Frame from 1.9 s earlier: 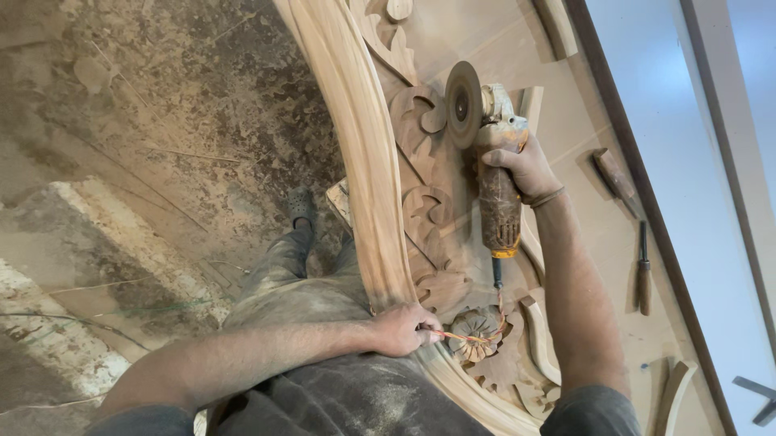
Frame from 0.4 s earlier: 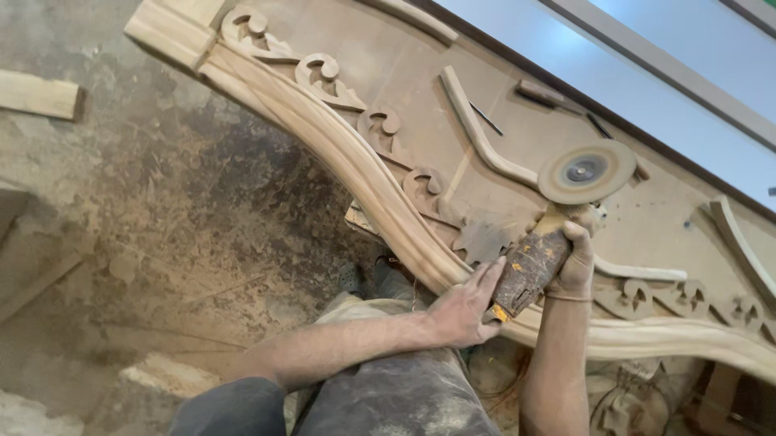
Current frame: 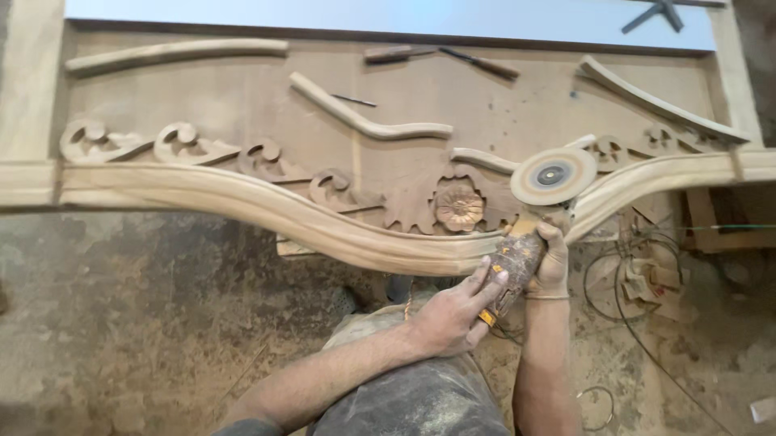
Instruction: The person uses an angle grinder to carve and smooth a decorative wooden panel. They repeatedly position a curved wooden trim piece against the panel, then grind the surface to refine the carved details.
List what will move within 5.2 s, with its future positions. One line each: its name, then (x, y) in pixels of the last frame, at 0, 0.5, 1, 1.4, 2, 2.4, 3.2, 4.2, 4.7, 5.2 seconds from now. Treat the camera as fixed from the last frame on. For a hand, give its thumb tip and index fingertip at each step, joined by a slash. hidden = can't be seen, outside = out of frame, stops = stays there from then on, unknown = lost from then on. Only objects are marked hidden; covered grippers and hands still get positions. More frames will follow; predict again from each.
angle grinder: (526, 233) (574, 175) (540, 161) (515, 153) (386, 126) (325, 133) (334, 141) (409, 158) (561, 140) (550, 113)
left hand: (483, 326)/(501, 269) (582, 255)/(550, 226) (580, 216)/(531, 211) (558, 206)/(508, 193) (447, 240)/(426, 239) (433, 251)/(435, 239) (434, 255)/(440, 242) (454, 213)/(448, 194) (598, 218)/(559, 199) (382, 251)/(369, 241)
right hand: (544, 225)/(519, 218) (586, 172)/(560, 165) (543, 164)/(522, 171) (529, 141)/(494, 145) (382, 110)/(366, 112) (314, 136)/(304, 132) (320, 147)/(307, 135) (408, 147)/(391, 148) (546, 157)/(551, 139) (548, 133)/(546, 113)

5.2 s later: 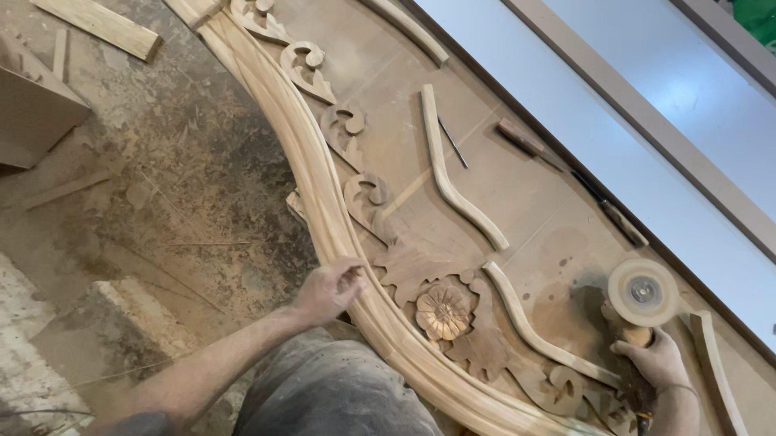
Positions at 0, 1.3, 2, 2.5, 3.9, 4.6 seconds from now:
angle grinder: (634, 327) (639, 350) (639, 350) (639, 350) (639, 350) hidden
S-curved wooden trim strip: (441, 184) (404, 238) (380, 225) (386, 223) (415, 215) (415, 215)
S-curved wooden trim strip: (531, 339) (544, 345) (541, 353) (547, 352) (526, 323) (526, 323)
arched wooden trim strip: (403, 22) (403, 22) (403, 22) (403, 22) (403, 22) (340, 23)
left hand: (364, 283)/(366, 265) (424, 251)/(439, 237) (465, 282)/(478, 277) (468, 288)/(477, 277) (368, 53)/(375, 28) (314, 27)/(319, 17)
right hand: (611, 341)/(630, 323) (498, 295)/(514, 283) (482, 302)/(494, 293) (480, 298)/(490, 289) (427, 118)/(451, 102) (373, 137)/(390, 132)

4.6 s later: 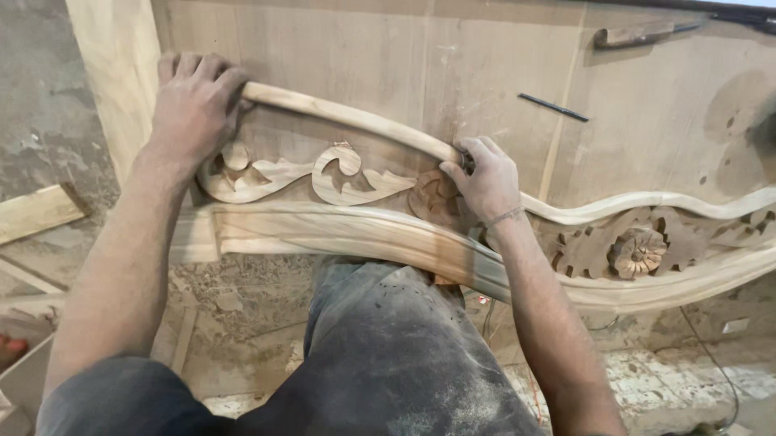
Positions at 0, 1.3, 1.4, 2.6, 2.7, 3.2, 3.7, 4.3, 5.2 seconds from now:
arched wooden trim strip: (346, 116) (341, 135) (337, 134) (354, 132) (354, 132) (342, 127) (346, 136) (335, 150) (344, 130)
left hand: (258, 101)/(248, 81) (339, 145)/(333, 123) (339, 146)/(334, 123) (361, 158)/(332, 116) (368, 160)/(339, 119) (357, 156)/(327, 116) (206, 128)/(202, 103) (214, 148)/(201, 136) (256, 131)/(243, 112)
right hand: (443, 165)/(457, 143) (463, 180)/(467, 160) (464, 180)/(468, 161) (463, 175)/(469, 154) (463, 175)/(468, 154) (460, 173)/(465, 154) (466, 180)/(471, 159) (472, 191)/(475, 171) (467, 175)/(469, 151)

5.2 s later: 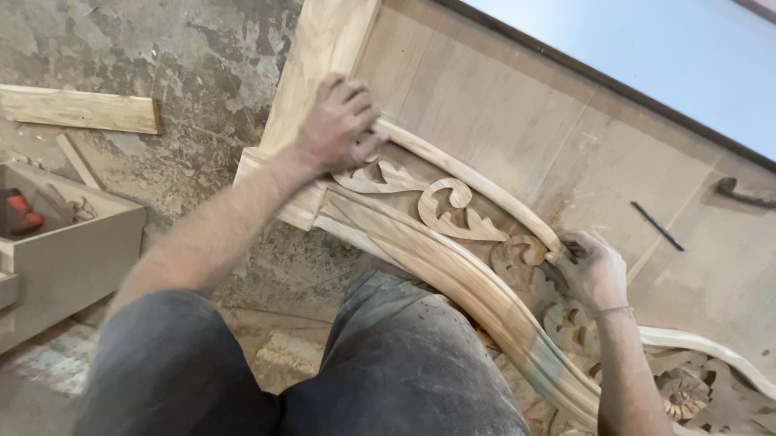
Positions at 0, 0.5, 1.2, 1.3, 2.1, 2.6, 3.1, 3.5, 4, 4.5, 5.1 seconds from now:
S-curved wooden trim strip: (655, 335) (655, 335) (655, 335) (655, 335) (655, 335) (643, 334) (621, 331) (617, 327) (623, 327) (619, 321) (619, 321)
S-curved wooden trim strip: outside outside outside outside outside outside outside outside outside (766, 380) (766, 380)
arched wooden trim strip: (461, 170) (460, 167) (458, 171) (457, 170) (481, 186) (494, 195) stops
left hand: (392, 140)/(385, 119) (465, 178)/(467, 153) (471, 188)/(464, 159) (476, 190)/(467, 160) (561, 304)/(578, 282) (672, 360)/(683, 336) (677, 353)/(684, 336) (686, 354)/(694, 337) (697, 353)/(704, 323) (670, 347)/(673, 312) (631, 388)/(618, 370)
right hand: (550, 256)/(561, 235) (550, 251)/(561, 229) (546, 253)/(555, 232) (547, 256)/(555, 237) (647, 361)/(670, 354) (702, 360)/(720, 346) (692, 359)/(704, 347) (693, 356)/(706, 345) (705, 350)/(726, 337) outside outside

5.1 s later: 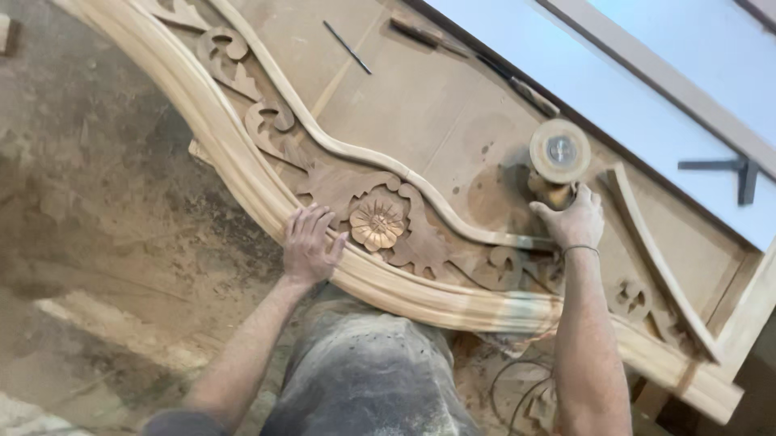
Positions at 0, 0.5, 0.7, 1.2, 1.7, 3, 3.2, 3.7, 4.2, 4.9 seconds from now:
angle grinder: (558, 188) (541, 178) (502, 133) (479, 122) (474, 120) (474, 120) (474, 120) (474, 120) (474, 120) (422, 136)
arched wooden trim strip: (657, 266) (657, 266) (657, 266) (657, 266) (657, 266) (652, 259) (655, 264) (634, 236) (602, 181) (602, 181)
left hand: (348, 232)/(334, 210) (336, 228)/(327, 214) (336, 232)/(328, 219) (337, 240)/(334, 231) (336, 241)/(333, 234) (505, 297)/(499, 284) (520, 300)/(515, 287) (506, 305)/(501, 294) (395, 326)/(388, 321) (189, 259)/(176, 244)
right hand: (533, 205)/(576, 185) (518, 170)/(527, 166) (481, 135)/(497, 129) (464, 121)/(488, 112) (522, 179)/(551, 166) (612, 228)/(625, 215) (614, 233)/(628, 220) (595, 206)/(606, 186) (502, 148)/(524, 128) (416, 134)/(417, 130)

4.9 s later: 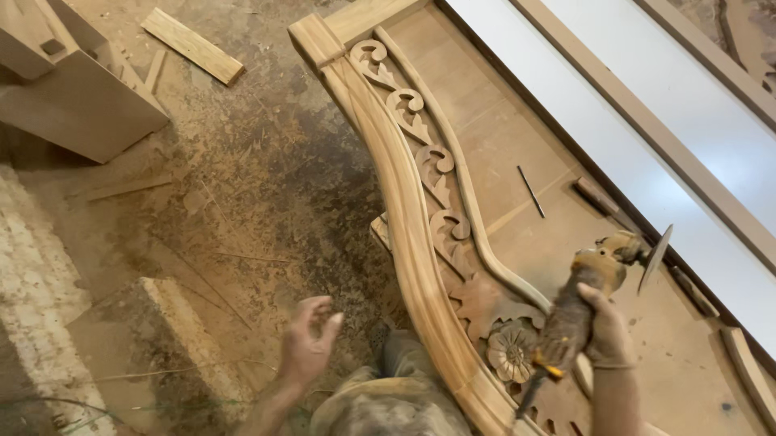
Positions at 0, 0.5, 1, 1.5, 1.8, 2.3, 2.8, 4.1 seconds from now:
angle grinder: (584, 291) (509, 238) (492, 216) (528, 226) (541, 276) (520, 252) (493, 148) (484, 128)
arched wooden trim strip: (428, 97) (428, 97) (428, 97) (428, 97) (428, 97) (444, 89) (443, 74) (443, 74)
left hand: (344, 319)/(335, 300) (456, 302)/(454, 260) (437, 247)/(439, 239) (448, 211)/(429, 215) (434, 161)/(436, 162) (432, 100)/(441, 94) (302, 127)/(303, 118) (253, 230)/(243, 222)
right hand: (580, 288)/(573, 280) (518, 239)/(504, 219) (506, 224)/(500, 216) (544, 243)/(548, 245) (560, 269)/(560, 273) (529, 239)/(536, 243) (487, 148)/(483, 144) (472, 134)/(463, 122)

